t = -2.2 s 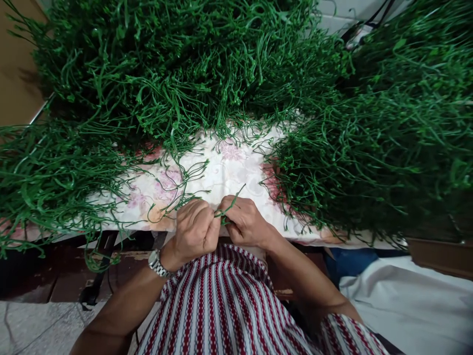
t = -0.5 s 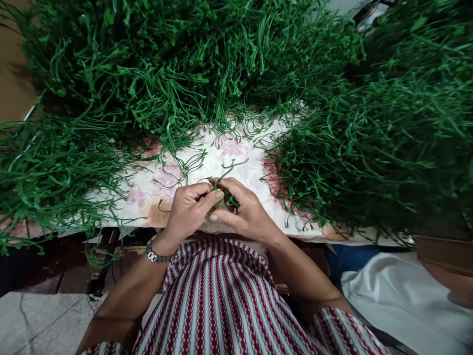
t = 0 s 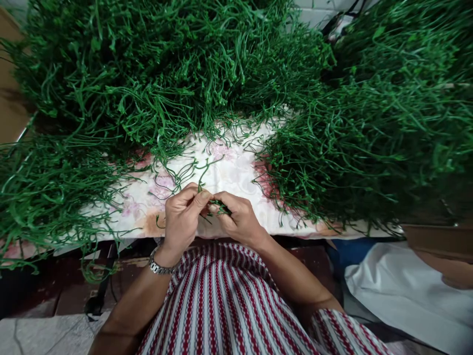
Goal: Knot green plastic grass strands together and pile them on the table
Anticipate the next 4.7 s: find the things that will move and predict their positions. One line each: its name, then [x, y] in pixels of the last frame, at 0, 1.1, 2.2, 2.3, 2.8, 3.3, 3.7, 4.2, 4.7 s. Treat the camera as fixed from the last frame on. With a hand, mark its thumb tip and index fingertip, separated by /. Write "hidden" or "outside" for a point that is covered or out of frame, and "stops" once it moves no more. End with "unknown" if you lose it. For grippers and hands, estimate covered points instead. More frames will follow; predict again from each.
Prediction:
branched green plastic grass sprig: [188, 175] [188, 175] [198, 201] [198, 201] [200, 197] [190, 218] [183, 209] [203, 193] [214, 201]
small bunch of green plastic grass strands: [217, 205] outside hidden hidden hidden hidden hidden hidden hidden
left hand: [209, 191]/[209, 203] [203, 180]/[202, 187] [189, 228]/[197, 220] [187, 228]/[195, 220] [179, 220]/[188, 217] [163, 194]/[162, 188] [144, 183]/[156, 177] [185, 170]/[192, 173] [199, 192]/[198, 177]
right hand: [212, 206]/[208, 207] [471, 141]/[453, 129] [238, 211]/[233, 213] [239, 211]/[233, 213] [253, 206]/[244, 214] [247, 227]/[238, 235] [228, 227]/[224, 235] [215, 228]/[218, 205] [226, 208]/[224, 209]

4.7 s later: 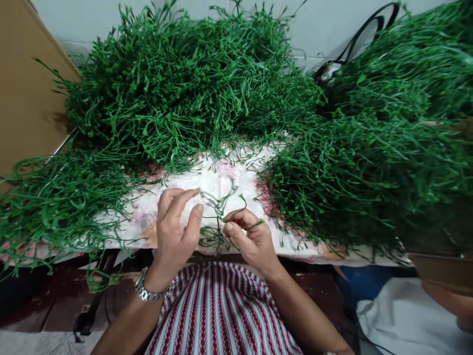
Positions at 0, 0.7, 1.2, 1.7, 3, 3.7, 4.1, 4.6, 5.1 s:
branched green plastic grass sprig: [217, 215] [207, 218] [203, 232] [202, 246] [203, 252] [200, 254] [202, 255] [208, 262] [209, 254]
left hand: [204, 206]/[204, 192] [203, 207]/[200, 207] [206, 224]/[207, 227] [211, 229]/[210, 230] [212, 228]/[213, 227] [205, 234]/[212, 233] [209, 234]/[212, 237] [206, 244]/[207, 255] [204, 240]/[204, 246]
right hand: [228, 222]/[226, 223] [206, 240]/[206, 237] [227, 228]/[216, 218] [217, 232]/[214, 226] [213, 235]/[210, 221] [215, 236]/[215, 239] [216, 232]/[219, 239] [213, 253]/[222, 256] [223, 226]/[226, 234]

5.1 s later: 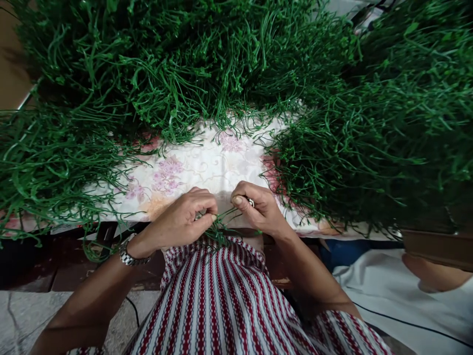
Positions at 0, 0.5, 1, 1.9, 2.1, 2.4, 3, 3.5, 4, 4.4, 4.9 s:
branched green plastic grass sprig: [214, 229] [212, 219] [210, 226] [205, 237] [196, 224] [197, 222] [201, 232] [204, 237] [198, 227] [199, 221] [199, 220]
small bunch of green plastic grass strands: hidden hidden hidden hidden hidden hidden hidden hidden [245, 200] [227, 203] [223, 206]
left hand: [210, 215]/[210, 222] [212, 197]/[218, 191] [219, 210]/[216, 210] [211, 225]/[202, 236] [209, 219]/[202, 225] [208, 205]/[203, 208] [209, 212]/[204, 219] [199, 216]/[195, 226] [214, 209]/[208, 208] [208, 199]/[202, 199] [206, 195]/[200, 195]
right hand: [231, 201]/[234, 209] [225, 208]/[220, 206] [222, 211]/[222, 210] [221, 227]/[225, 233] [229, 215]/[231, 219] [214, 203]/[211, 205] [212, 217]/[215, 221] [222, 217]/[227, 226] [231, 202]/[238, 207] [213, 208]/[222, 203] [210, 210]/[210, 204]

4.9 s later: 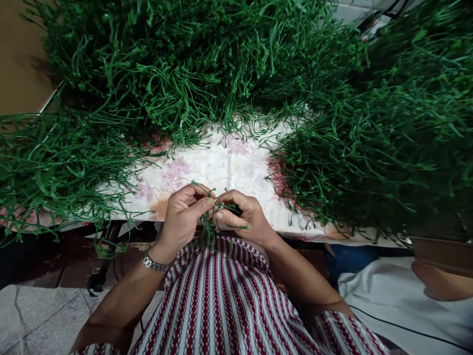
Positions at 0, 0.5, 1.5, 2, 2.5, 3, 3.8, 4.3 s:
branched green plastic grass sprig: [208, 221] [206, 221] [203, 221] [207, 227] [203, 229] [212, 224] [191, 215] [182, 207]
small bunch of green plastic grass strands: [231, 208] [239, 208] hidden hidden [241, 210] [229, 199] [244, 213] [245, 200]
left hand: [216, 197]/[209, 196] [220, 209]/[221, 206] [219, 216]/[217, 214] [221, 210]/[218, 213] [209, 209]/[210, 211] [213, 203]/[217, 209] [189, 186]/[188, 191] [183, 174]/[184, 181]
right hand: [218, 211]/[218, 205] [227, 213]/[226, 214] [227, 214]/[215, 208] [225, 209]/[226, 209] [232, 208]/[231, 213] [219, 201]/[216, 201] [241, 198]/[236, 205] [244, 185]/[239, 192]

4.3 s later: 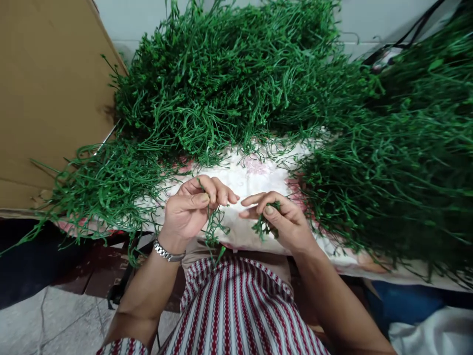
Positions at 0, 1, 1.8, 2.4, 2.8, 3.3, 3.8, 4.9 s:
branched green plastic grass sprig: [214, 225] [244, 227] [248, 230] [231, 226] [228, 233] [228, 232] [229, 227] [232, 231]
left hand: [215, 197]/[214, 203] [236, 201]/[239, 204] [242, 207]/[242, 210] [233, 210]/[234, 204] [229, 225]/[228, 215] [227, 227]/[221, 221] [228, 227]/[225, 225] [230, 228]/[226, 232]
right hand: [264, 207]/[260, 213] outside [346, 197]/[336, 184] [240, 226]/[239, 225] [237, 224]/[235, 224] [234, 225]/[230, 216] [230, 234]/[234, 238] [233, 230]/[231, 225]

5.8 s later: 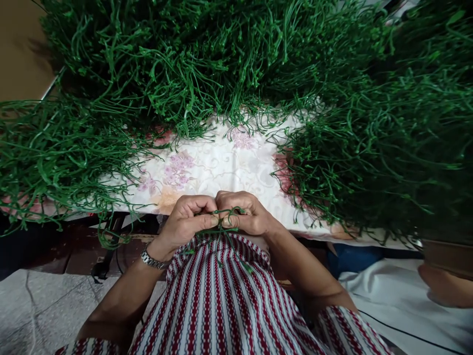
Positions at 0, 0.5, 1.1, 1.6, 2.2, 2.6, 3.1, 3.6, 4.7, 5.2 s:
branched green plastic grass sprig: [220, 223] [217, 226] [217, 233] [204, 215] [216, 202] [209, 196] [209, 198] [213, 200] [217, 218] [218, 241]
left hand: [220, 218]/[212, 223] [215, 218]/[209, 224] [213, 227]/[209, 231] [201, 212]/[197, 215] [217, 192]/[214, 198] [214, 185]/[209, 187] [215, 187]/[209, 186] [216, 202]/[211, 197] [214, 220]/[210, 226] [213, 236]/[202, 243]
right hand: [223, 224]/[228, 223] [221, 224]/[220, 225] [223, 233]/[223, 236] [233, 224]/[233, 229] [223, 196]/[221, 200] [232, 185]/[236, 191] [223, 192]/[224, 179] [215, 205]/[216, 203] [220, 216]/[219, 219] [224, 235]/[228, 240]

